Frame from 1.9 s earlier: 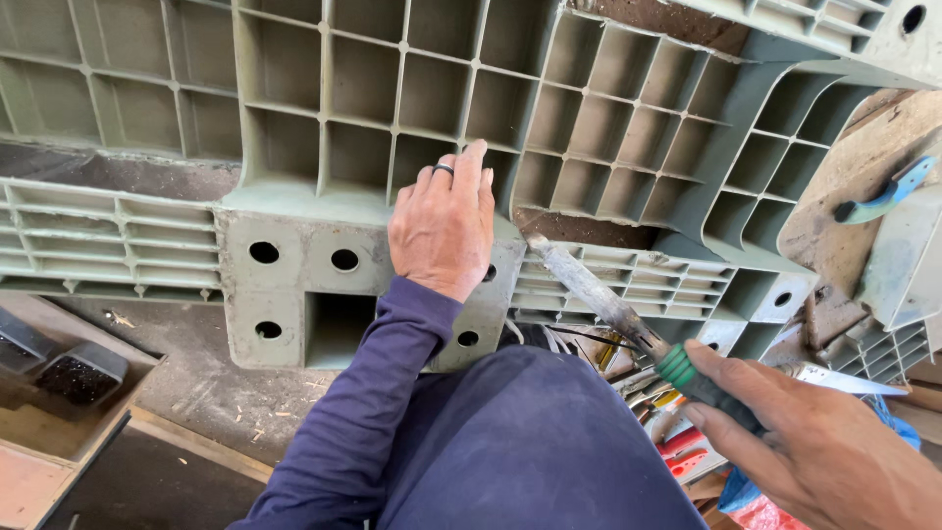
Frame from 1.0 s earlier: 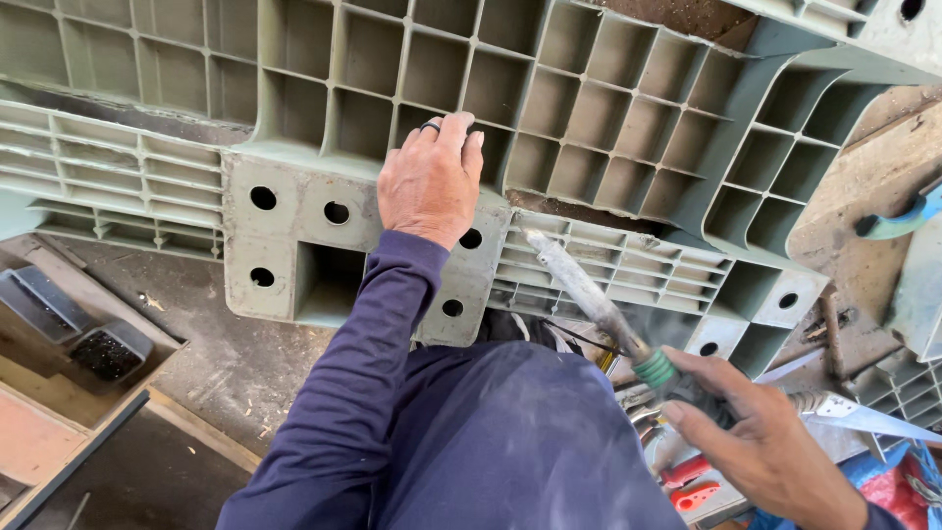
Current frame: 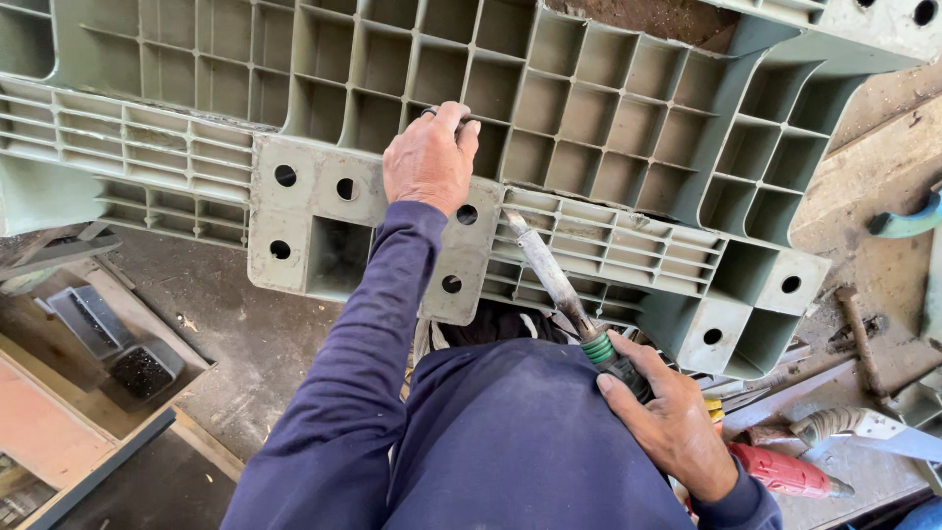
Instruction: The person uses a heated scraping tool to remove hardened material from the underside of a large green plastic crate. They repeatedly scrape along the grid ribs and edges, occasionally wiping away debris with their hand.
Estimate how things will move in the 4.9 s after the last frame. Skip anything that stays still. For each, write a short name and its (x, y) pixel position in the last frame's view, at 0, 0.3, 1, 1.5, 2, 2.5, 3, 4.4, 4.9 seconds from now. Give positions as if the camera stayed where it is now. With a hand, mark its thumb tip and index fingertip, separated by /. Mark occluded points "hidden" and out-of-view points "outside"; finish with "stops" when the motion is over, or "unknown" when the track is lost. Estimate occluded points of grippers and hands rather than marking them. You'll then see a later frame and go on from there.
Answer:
green-handled soldering iron: (586, 327) (583, 328) (526, 352) (513, 353) (511, 357) (515, 356) (536, 360) (587, 340) (552, 357)
left hand: (473, 124)/(462, 119) (473, 123)/(462, 120) (481, 146)/(475, 146) (483, 161)/(483, 156) (482, 158)/(482, 152) (482, 154)/(484, 145) stops
right hand: (604, 384)/(612, 337) (597, 382)/(614, 332) (524, 401)/(553, 366) (515, 404)/(501, 384) (525, 399)/(493, 395) (526, 397)/(504, 386) (517, 422)/(570, 366) (597, 404)/(622, 340) (572, 402)/(568, 377)

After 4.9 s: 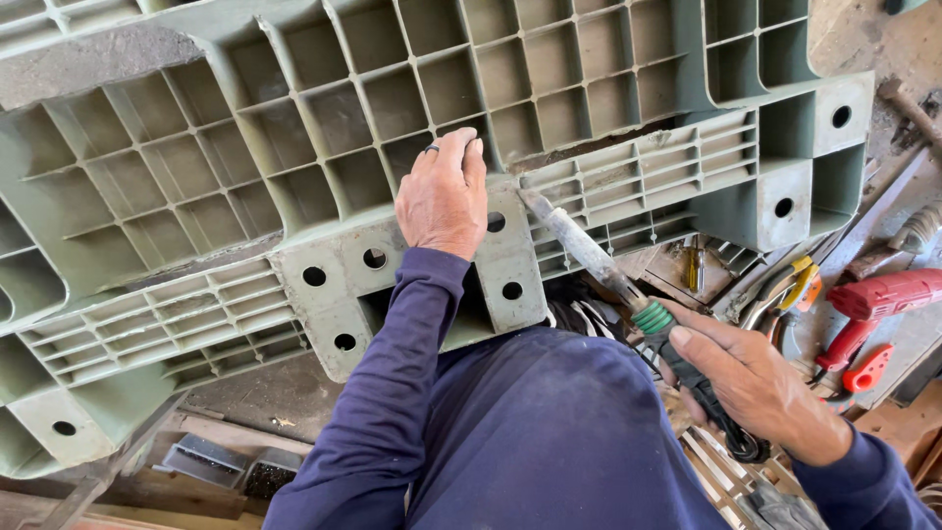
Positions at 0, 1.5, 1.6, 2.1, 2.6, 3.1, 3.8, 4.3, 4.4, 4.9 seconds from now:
green-handled soldering iron: (636, 300) (659, 292) (654, 289) (629, 309) (633, 318) (660, 309) (684, 276) (727, 201) (735, 187) (744, 160)
right hand: (680, 334)/(659, 311) (713, 362)/(685, 292) (706, 365)/(682, 293) (674, 358)/(651, 314) (673, 369)/(657, 321) (698, 357)/(679, 314) (734, 315)/(706, 280) (793, 215)/(758, 188) (798, 195)/(758, 168) (814, 161)/(774, 133)

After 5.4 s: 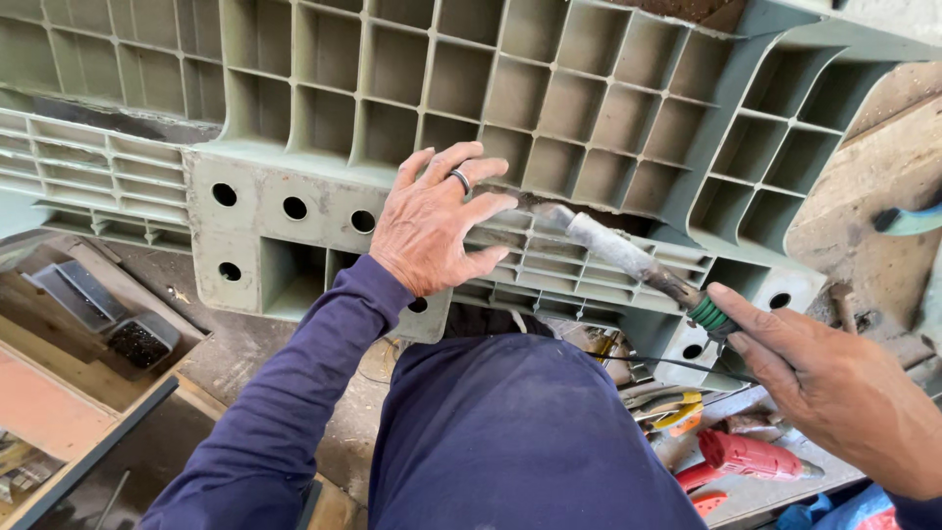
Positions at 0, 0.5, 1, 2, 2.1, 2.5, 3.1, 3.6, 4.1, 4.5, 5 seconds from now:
green-handled soldering iron: (689, 297) (689, 301) (686, 300) (684, 317) (684, 316) (698, 307) (684, 305) (704, 302) (702, 305) (678, 321) (674, 310)
left hand: (500, 253)/(507, 203) (511, 264)/(513, 209) (512, 258)/(512, 209) (503, 254)/(512, 197) (503, 253)/(512, 194) (501, 253)/(512, 187) (501, 252)/(503, 200) (503, 250)/(502, 198) (506, 250)/(505, 191) (506, 249)/(504, 187) (505, 249)/(508, 180)
right hand: (742, 350)/(721, 289) (744, 341)/(723, 294) (744, 341)/(719, 292) (738, 359)/(717, 310) (733, 361)/(714, 305) (737, 393)/(741, 307) (781, 386)/(715, 320) (787, 373)/(737, 315) (768, 389)/(742, 319) (748, 382)/(723, 329) (738, 375)/(720, 319)

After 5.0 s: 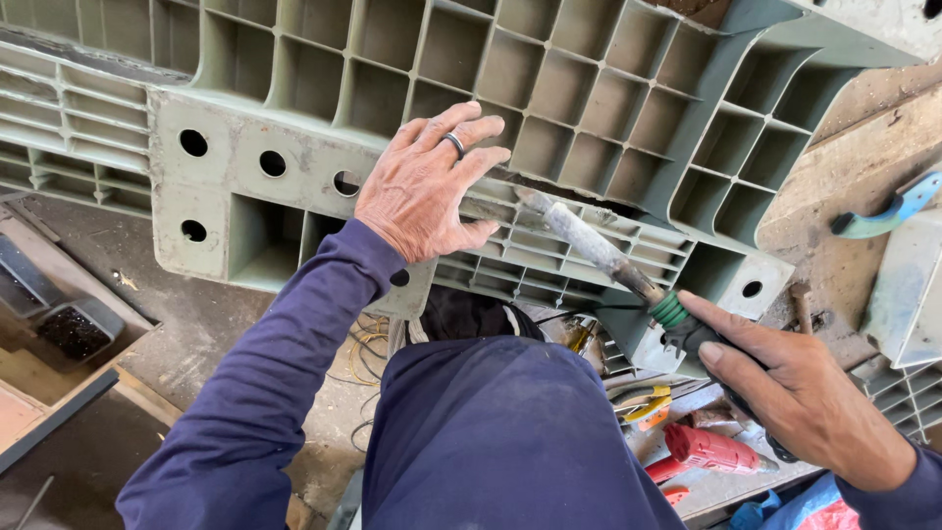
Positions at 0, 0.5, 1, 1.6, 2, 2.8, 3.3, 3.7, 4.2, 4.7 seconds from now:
green-handled soldering iron: (652, 294) (631, 309) (692, 357) (649, 374) (657, 370) (669, 352) (670, 352) (670, 357) (609, 372) (608, 405)
left hand: (491, 224)/(497, 153) (488, 224)/(498, 153) (556, 197)/(531, 175) (550, 267)/(561, 215) (539, 289)/(554, 222) (541, 281)/(545, 218) (542, 279)/(542, 222) (544, 279)/(543, 218) (527, 198)/(509, 182) (510, 180)/(500, 172)
right hand: (712, 356)/(695, 304) (682, 371)/(668, 318) (707, 436)/(727, 379) (649, 473)/(670, 395) (660, 471)/(671, 396) (677, 441)/(683, 371) (690, 464)/(681, 382) (675, 452)/(683, 381) (601, 456)/(632, 394) (604, 491)/(628, 434)

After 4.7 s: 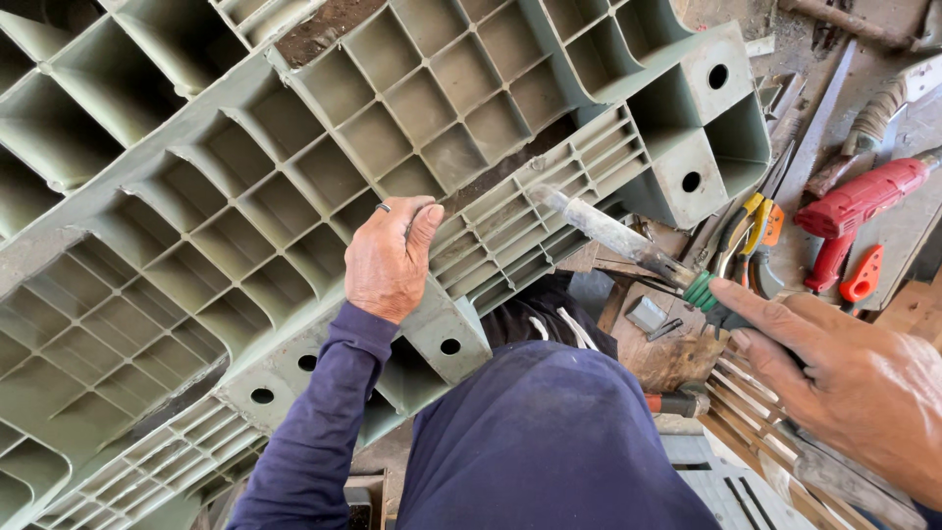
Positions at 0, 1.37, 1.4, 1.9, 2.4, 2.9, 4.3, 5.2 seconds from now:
green-handled soldering iron: (683, 277) (691, 183) (693, 184) (708, 178) (709, 165) (691, 199) (680, 200) (653, 196)
left hand: (436, 208)/(430, 204) (444, 210)/(433, 206) (443, 210)/(433, 206) (445, 211)/(433, 207) (436, 204)/(425, 202) (437, 198)/(425, 197) (421, 178)/(407, 188) (427, 197)/(415, 196)
right hand: (743, 347)/(722, 284) (786, 202)/(741, 161) (787, 200)/(741, 161) (810, 184)/(758, 160) (816, 165)/(761, 138) (800, 261)/(729, 197) (756, 227)/(717, 184) (735, 208)/(694, 173)

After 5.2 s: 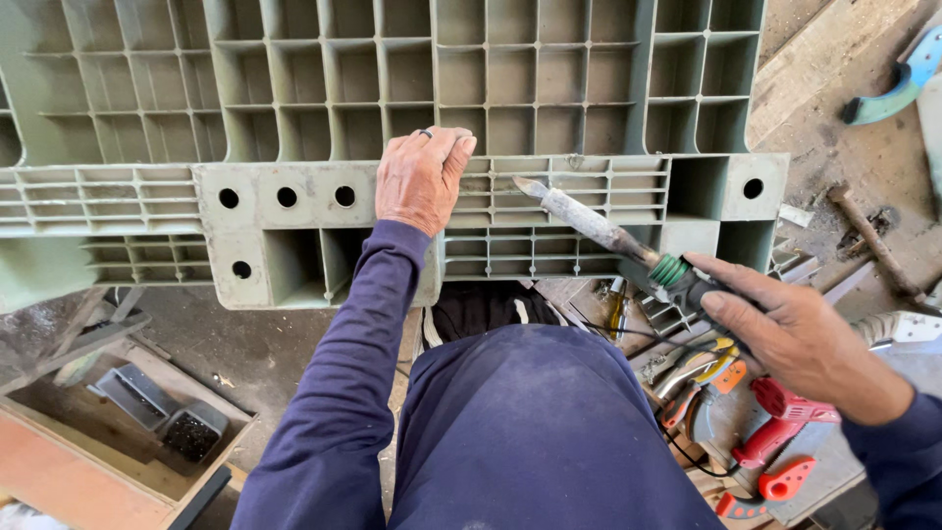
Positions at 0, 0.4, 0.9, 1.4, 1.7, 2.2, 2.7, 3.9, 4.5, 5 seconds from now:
green-handled soldering iron: (649, 259) (648, 241) (496, 221) (438, 189) (407, 230) (421, 201) (454, 168) (457, 239) (427, 205) (628, 221)
left hand: (475, 135)/(465, 134) (474, 137)/(469, 124) (446, 305)/(446, 216) (384, 262)/(372, 209) (357, 283)/(336, 215) (363, 245)/(315, 196) (400, 199)/(326, 155) (397, 236)/(411, 314) (442, 281)/(440, 273) (627, 337)/(566, 222)
right hand: (709, 301)/(692, 262) (641, 318)/(617, 289) (441, 265)/(456, 233) (413, 252)/(420, 220) (623, 190)/(634, 174) (631, 170)/(644, 155) (626, 160)/(645, 141) (625, 182)/(634, 157) (830, 221)/(833, 192) (582, 289)/(543, 254)

